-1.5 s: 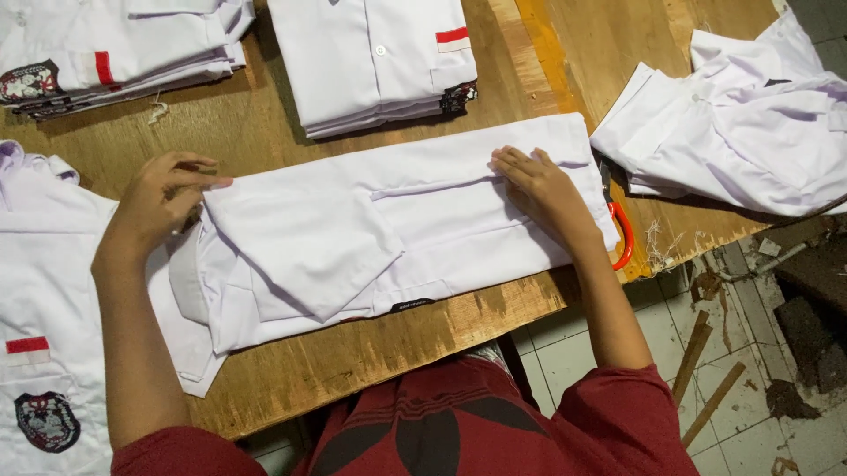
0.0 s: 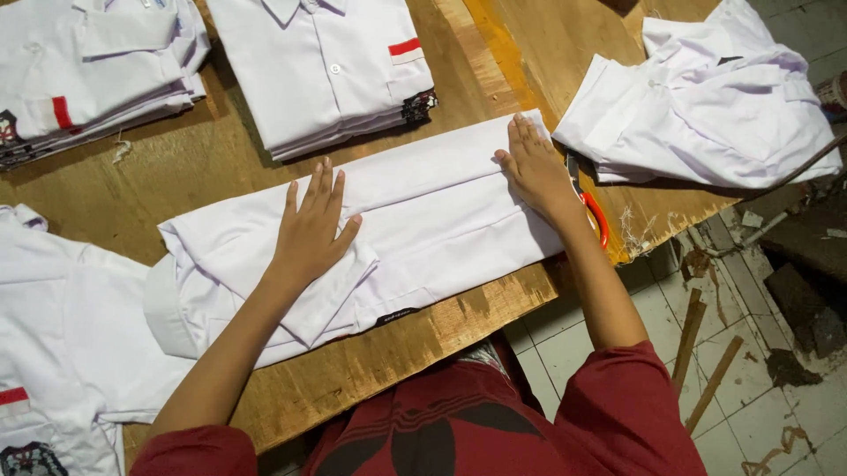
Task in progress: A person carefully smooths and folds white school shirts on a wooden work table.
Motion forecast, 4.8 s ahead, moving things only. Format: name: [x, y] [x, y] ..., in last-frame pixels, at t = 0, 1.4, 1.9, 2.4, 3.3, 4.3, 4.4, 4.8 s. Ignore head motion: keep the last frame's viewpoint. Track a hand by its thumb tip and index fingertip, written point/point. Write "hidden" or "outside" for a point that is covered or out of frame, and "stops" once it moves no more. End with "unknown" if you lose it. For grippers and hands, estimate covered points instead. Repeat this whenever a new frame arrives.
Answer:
left hand: [358, 217]/[343, 174] [234, 234]/[228, 283] [229, 255]/[218, 231] [228, 248]/[228, 236] [281, 247]/[267, 211] [187, 244]/[187, 219] [183, 233]/[183, 217] [165, 229]/[172, 208]
right hand: [497, 152]/[511, 127] [336, 179]/[339, 200] [330, 193]/[329, 177] [331, 204]/[328, 197] [303, 241]/[286, 207] [245, 308]/[217, 273] [249, 307]/[218, 276] [248, 301]/[210, 274]

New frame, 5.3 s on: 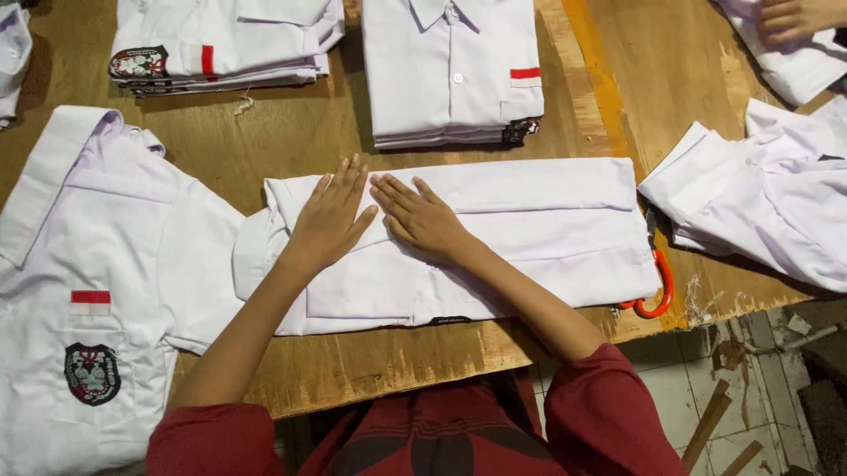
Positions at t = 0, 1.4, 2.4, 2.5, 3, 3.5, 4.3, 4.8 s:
left hand: [376, 209]/[366, 170] [348, 243]/[367, 220] [366, 198]/[346, 190] [366, 195]/[345, 190] [386, 221]/[398, 196] [384, 233]/[398, 204] [460, 220]/[465, 201] [584, 186]/[601, 161]
right hand: [387, 219]/[370, 189] [567, 213]/[552, 197] [481, 207]/[475, 177] [484, 209]/[476, 178] [572, 192]/[574, 166] [512, 216]/[517, 180] [646, 281]/[634, 285] [605, 305]/[610, 307]

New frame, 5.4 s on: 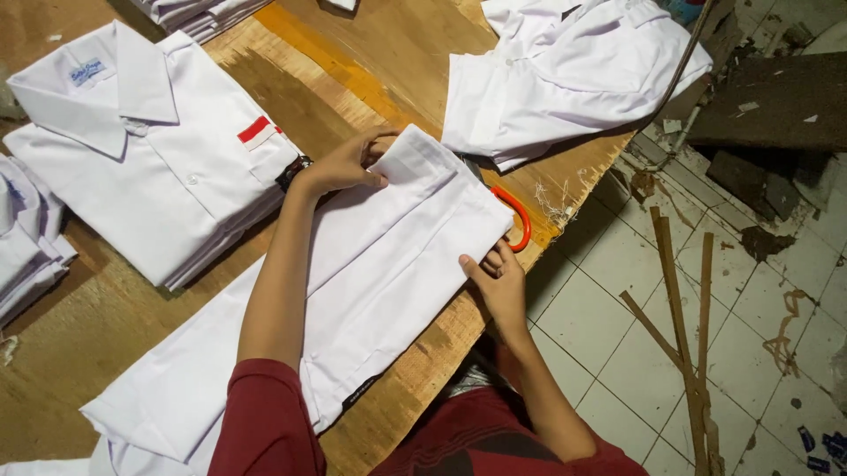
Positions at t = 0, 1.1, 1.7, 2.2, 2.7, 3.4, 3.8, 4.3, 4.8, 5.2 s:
white school shirt with badge: [315, 311] [295, 332] [301, 327] [305, 318] [306, 318] [304, 326] stops
left hand: [390, 190]/[405, 131] [378, 194]/[361, 186] [387, 188]/[377, 182] [384, 226]/[379, 228] [362, 190]/[353, 179] [351, 199]/[347, 197] [367, 206]/[352, 195] [366, 211]/[341, 216] [364, 214]/[344, 206] [365, 214]/[347, 198]
right hand: [461, 260]/[489, 229] [433, 274]/[425, 256] [407, 283]/[394, 258] [408, 245]/[400, 243] [407, 252]/[400, 238] [461, 288]/[444, 283] [452, 302]/[421, 280] [447, 297]/[417, 279] [433, 315]/[401, 283] [410, 344]/[400, 286]

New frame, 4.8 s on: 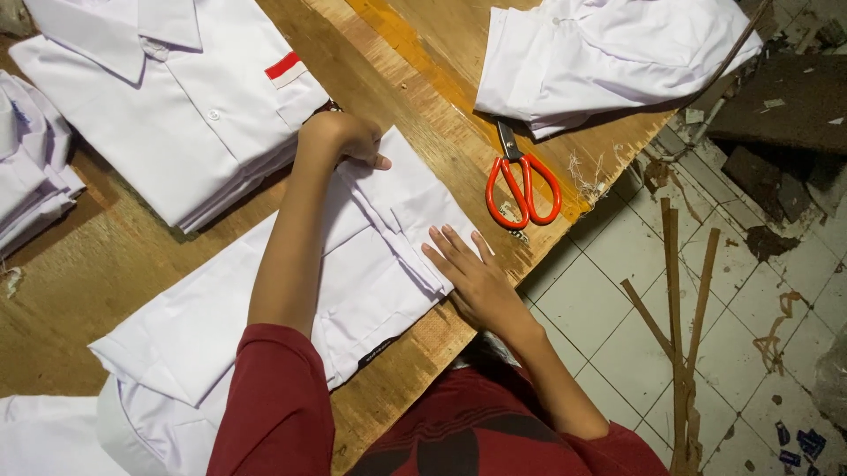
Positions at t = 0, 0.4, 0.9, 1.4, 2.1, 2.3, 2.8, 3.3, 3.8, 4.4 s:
white school shirt with badge: [320, 286] [319, 287] [297, 313] [282, 323] [299, 313] [294, 330] [312, 336] [297, 309] [325, 231] [316, 259]
left hand: [384, 174]/[363, 164] [387, 173]/[367, 156] [426, 171]/[426, 139] [429, 184]/[427, 147] outside/[288, 451] [258, 455]/[251, 432] [204, 421]/[181, 407] [200, 353]/[160, 341] [180, 163]/[171, 147] [208, 269]/[167, 229]
right hand: [451, 283]/[422, 248] [426, 310]/[420, 251] [406, 236]/[412, 196] [410, 233]/[413, 194] [393, 188]/[411, 175] [406, 202]/[425, 172] [438, 215]/[454, 196] [450, 222]/[460, 197] [447, 301]/[458, 277] [495, 302]/[474, 285]

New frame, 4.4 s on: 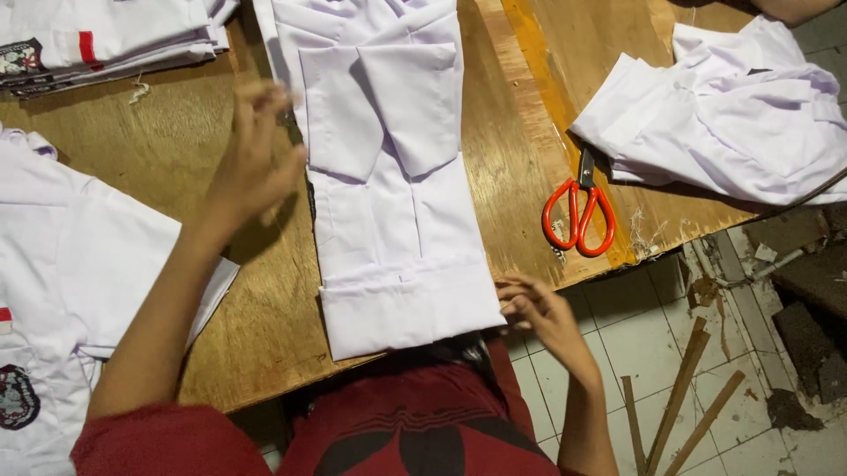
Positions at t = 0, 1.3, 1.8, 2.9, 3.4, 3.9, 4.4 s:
white school shirt with badge: [390, 182] [394, 181] [395, 184] [401, 224] [391, 206] stops
left hand: [306, 146]/[296, 97] [332, 360]/[370, 312] [343, 353]/[376, 303] [328, 227]/[318, 241] [312, 175]/[306, 176] [311, 171]/[307, 186] [313, 171]/[313, 181]
right hand: [517, 299]/[503, 279] [493, 339]/[465, 293] [502, 274]/[479, 269] [519, 196]/[502, 217] [461, 136]/[462, 141] [450, 145]/[452, 150] [373, 158]/[354, 147]

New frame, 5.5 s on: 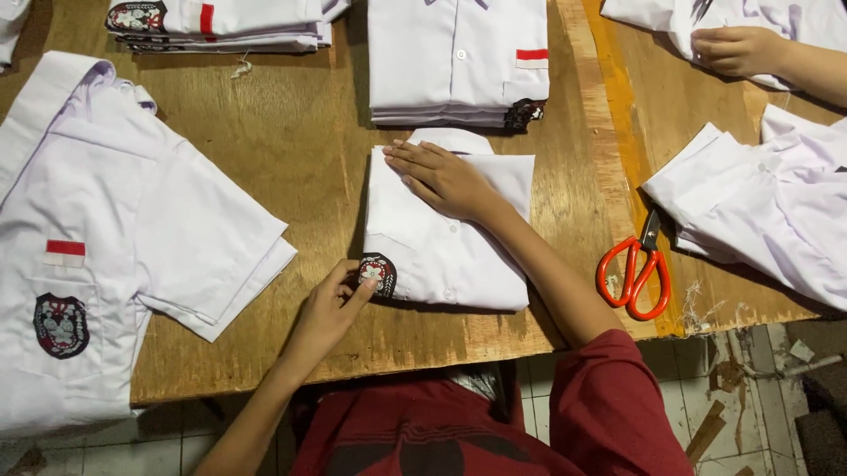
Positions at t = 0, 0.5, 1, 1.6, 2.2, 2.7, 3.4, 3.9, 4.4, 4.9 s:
left hand: [372, 281]/[362, 268] [368, 297]/[356, 284] [366, 300]/[344, 293] [406, 302]/[406, 255] [437, 208]/[443, 166] [453, 213]/[462, 168] [498, 208]/[518, 177] stops
right hand: [402, 180]/[385, 162] [406, 177]/[387, 161] [405, 179]/[387, 163] [410, 171]/[388, 157] [467, 204]/[460, 168] [530, 216]/[536, 192] [525, 304]/[543, 269] [526, 304]/[544, 276] [528, 303]/[537, 286] [531, 305]/[540, 290]

